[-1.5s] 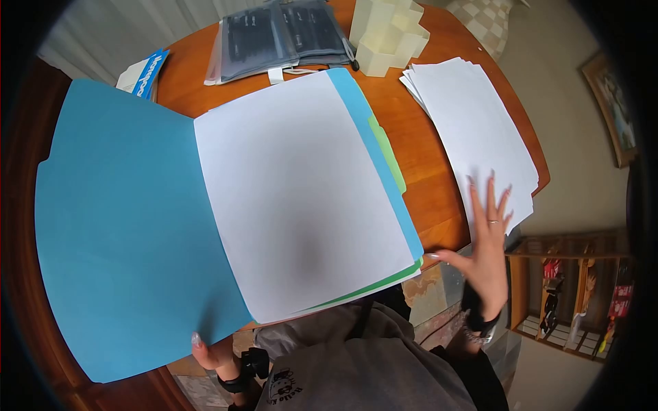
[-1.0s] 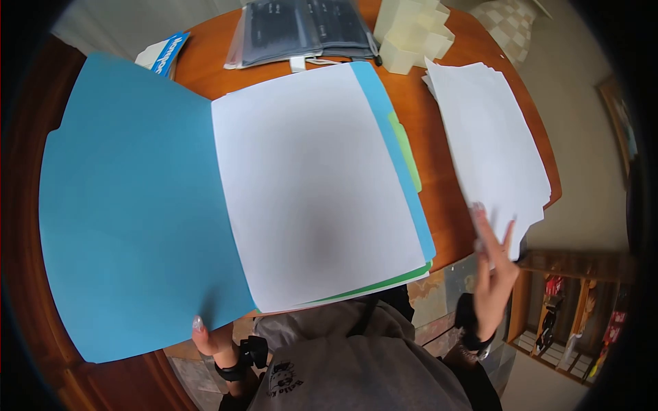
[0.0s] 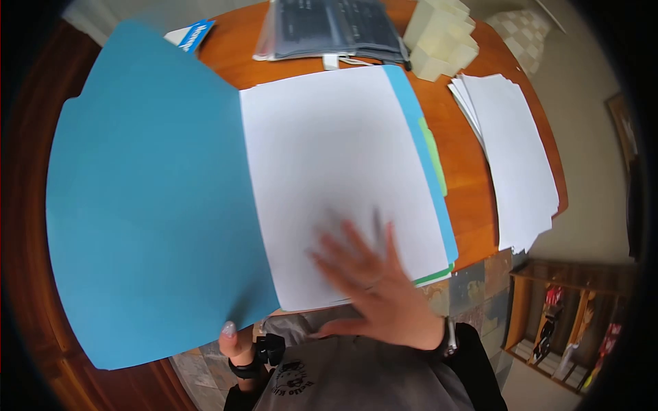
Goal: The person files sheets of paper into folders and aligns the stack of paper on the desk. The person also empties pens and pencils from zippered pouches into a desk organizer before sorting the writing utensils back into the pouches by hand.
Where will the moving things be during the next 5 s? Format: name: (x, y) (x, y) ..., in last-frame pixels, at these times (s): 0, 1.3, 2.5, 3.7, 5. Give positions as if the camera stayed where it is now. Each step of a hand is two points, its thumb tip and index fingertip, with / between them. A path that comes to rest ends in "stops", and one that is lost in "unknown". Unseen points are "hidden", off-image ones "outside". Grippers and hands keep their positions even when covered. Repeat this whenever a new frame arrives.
white paper sheet: (516, 159) (384, 177) (339, 189) hidden hidden
white paper sheet: hidden (516, 159) (509, 152) (340, 185) (343, 188)
right hand: (322, 329)/(315, 257) (356, 283)/(334, 259) (509, 215)/(523, 196) (305, 293)/(280, 265) (510, 235)/(511, 219)

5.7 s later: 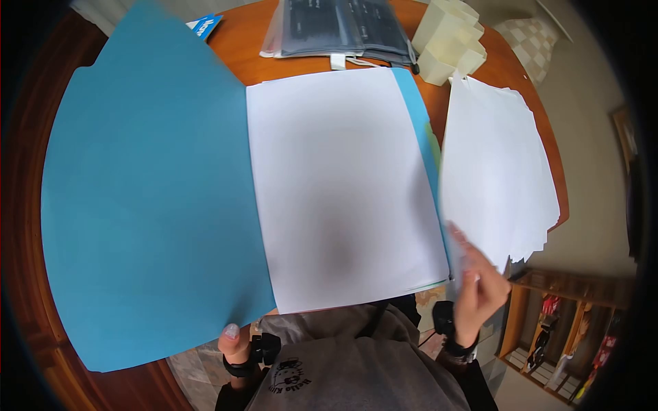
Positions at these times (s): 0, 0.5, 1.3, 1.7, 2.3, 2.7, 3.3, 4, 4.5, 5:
blue file folder: (164, 195) (166, 202) (301, 174) (369, 286) stops
manila file folder: hidden hidden (120, 201) (120, 201) (136, 207) (284, 189) (377, 183) (363, 187) (250, 196) (246, 198)
white paper sheet: (481, 175) (339, 185) (389, 185) hidden hidden hidden hidden hidden hidden hidden
left hand: (213, 345)/(221, 296) (231, 329)/(232, 289) (298, 298)/(283, 257) (313, 304)/(285, 242) (161, 285)/(156, 256) (330, 267)/(343, 234) (404, 299)/(396, 209) (345, 275)/(365, 224) (198, 321)/(205, 274) (205, 332)/(217, 281)
right hand: (461, 258)/(458, 242) (301, 305)/(289, 280) (461, 239)/(457, 217) (496, 226)/(497, 204) (484, 220)/(490, 198) (485, 221)/(491, 198) (486, 221)/(490, 200) (479, 240)/(502, 205) (469, 264)/(502, 213) (506, 253)/(507, 232)

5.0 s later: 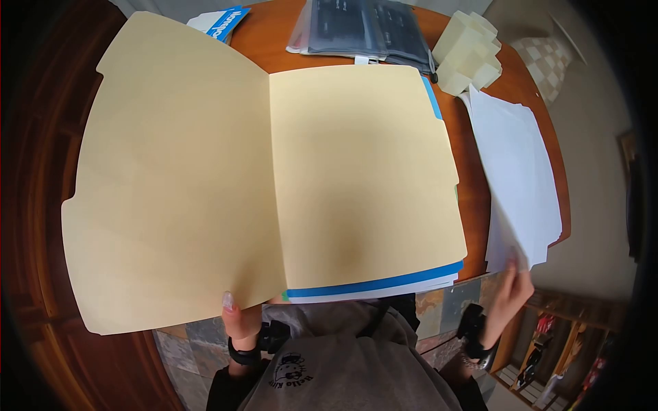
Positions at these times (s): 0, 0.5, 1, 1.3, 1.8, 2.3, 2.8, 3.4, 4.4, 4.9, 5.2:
manila file folder: (267, 183) (262, 182) (190, 184) (183, 185) (194, 179) (194, 179) (186, 180) (181, 181) (194, 172) (196, 172) (186, 175)
white paper sheet: (512, 175) (466, 173) (375, 172) (351, 176) (364, 182) (364, 182) (364, 182) hidden hidden hidden hidden
white paper sheet: hidden hidden (472, 199) (472, 199) (491, 197) (540, 203) (397, 189) (358, 175) (366, 184) stops
left hand: (208, 318)/(226, 266) (228, 320)/(241, 270) (243, 317)/(248, 272) (237, 322)/(248, 271) (227, 328)/(243, 279) (222, 318)/(238, 266) (237, 320)/(249, 274) (257, 310)/(261, 280) (280, 290)/(287, 270) (231, 305)/(243, 272) (224, 309)/(242, 276)
right hand: (510, 261)/(512, 240) (453, 251)/(447, 252) (331, 280)/(319, 247) (322, 288)/(303, 255) (436, 299)/(465, 235) (540, 282)/(552, 251) (432, 277)/(403, 245) (374, 307)/(380, 237) (417, 266)/(444, 211) (468, 287)/(502, 238) (510, 266)/(518, 241)

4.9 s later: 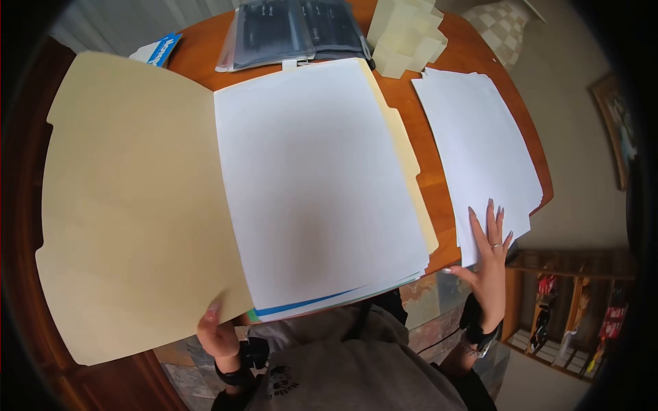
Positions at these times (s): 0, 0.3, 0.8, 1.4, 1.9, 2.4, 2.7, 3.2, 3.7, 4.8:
manila file folder: (149, 206) (141, 209) (139, 220) (140, 229) (137, 200) (141, 197) (140, 200) (139, 219) (145, 238) (143, 196)
white paper sheet: (478, 159) (470, 159) (373, 176) (321, 183) (299, 188) (299, 188) (299, 188) (299, 188) hidden hidden
white paper sheet: hidden hidden (475, 152) (475, 152) (481, 158) (482, 161) (475, 167) (368, 170) (299, 186) (313, 185)
left hand: (205, 321)/(210, 289) (200, 326)/(210, 293) (223, 311)/(225, 278) (218, 308)/(227, 286) (204, 316)/(213, 278) (200, 315)/(208, 279) (199, 308)/(208, 271) (226, 307)/(224, 271) (237, 307)/(247, 299) (205, 317)/(209, 274)
right hand: (443, 270)/(473, 215) (486, 242)/(490, 215) (331, 285)/(307, 247) (247, 319)/(235, 260) (448, 229)/(470, 196) (464, 260)/(479, 208) (473, 264)/(472, 224) (343, 276)/(318, 238) (255, 316)/(236, 262) (488, 235)/(491, 212)

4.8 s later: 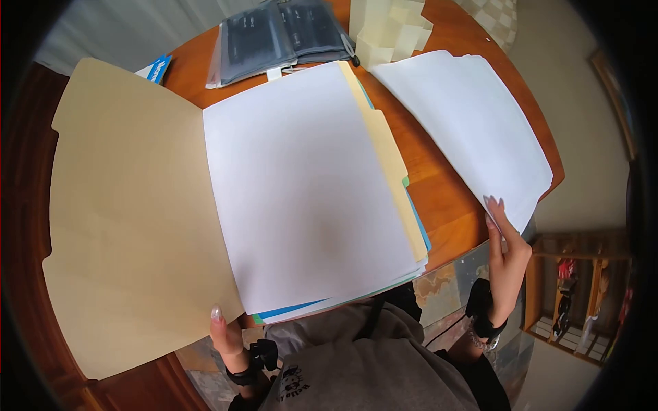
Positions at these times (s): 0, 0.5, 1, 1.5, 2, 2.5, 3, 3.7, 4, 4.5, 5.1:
manila file folder: (144, 216) (140, 224) (148, 235) (191, 250) (301, 192) stops
yellow file folder: hidden hidden hidden (102, 246) (102, 246) (105, 260) (124, 261) (268, 209) (263, 214) (265, 212) (278, 195)
white paper sheet: (478, 134) (327, 186) (276, 196) (277, 200) hidden hidden hidden hidden hidden hidden hidden
left hand: (209, 324)/(212, 283) (230, 311)/(233, 286) (242, 312)/(240, 295) (268, 317)/(250, 278) (293, 311)/(270, 257) (163, 303)/(133, 285) (208, 299)/(204, 275) (397, 311)/(373, 235) (335, 314)/(288, 225) (334, 312)/(293, 229) (289, 298)/(300, 239)
right hand: (494, 226)/(494, 202) (309, 291)/(286, 272) (259, 311)/(241, 285) (319, 295)/(318, 235) (497, 204)/(505, 178) (478, 197)/(486, 172) (480, 199)/(487, 173) (481, 199)/(486, 172) (480, 199)/(487, 172) (480, 199)/(486, 172) (479, 216)/(502, 184)

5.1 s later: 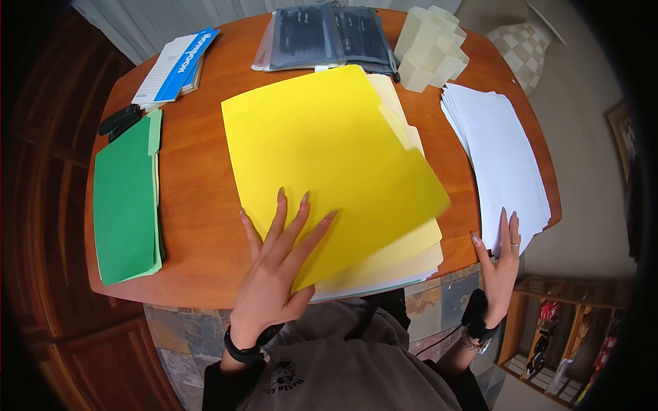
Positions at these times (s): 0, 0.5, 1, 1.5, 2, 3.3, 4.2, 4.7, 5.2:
yellow file folder: (331, 175) (235, 196) (228, 196) (159, 192) (166, 184) (140, 215) (147, 202) (167, 204) (159, 216)
white paper sheet: (503, 164) (495, 168) (496, 161) (332, 178) (327, 186) (317, 187) hidden hidden hidden
white paper sheet: hidden hidden hidden (494, 165) (494, 165) (447, 173) (303, 183) (318, 187) (318, 187)
white paper sheet: hidden hidden hidden hidden hidden hidden (441, 177) (459, 180) (461, 153)
left hand: (303, 281)/(328, 225) (215, 318)/(220, 272) (213, 316)/(223, 270) (217, 310)/(226, 263) (208, 315)/(220, 268) (152, 346)/(143, 285) (151, 346)/(132, 297) (175, 329)/(173, 279) unknown
right hand: (482, 237)/(506, 211) (452, 273)/(493, 221) (518, 248)/(517, 237) (332, 276)/(311, 239) (304, 301)/(299, 253) (455, 237)/(449, 232) (272, 329)/(258, 272) (439, 275)/(459, 223) (476, 258)/(465, 235)

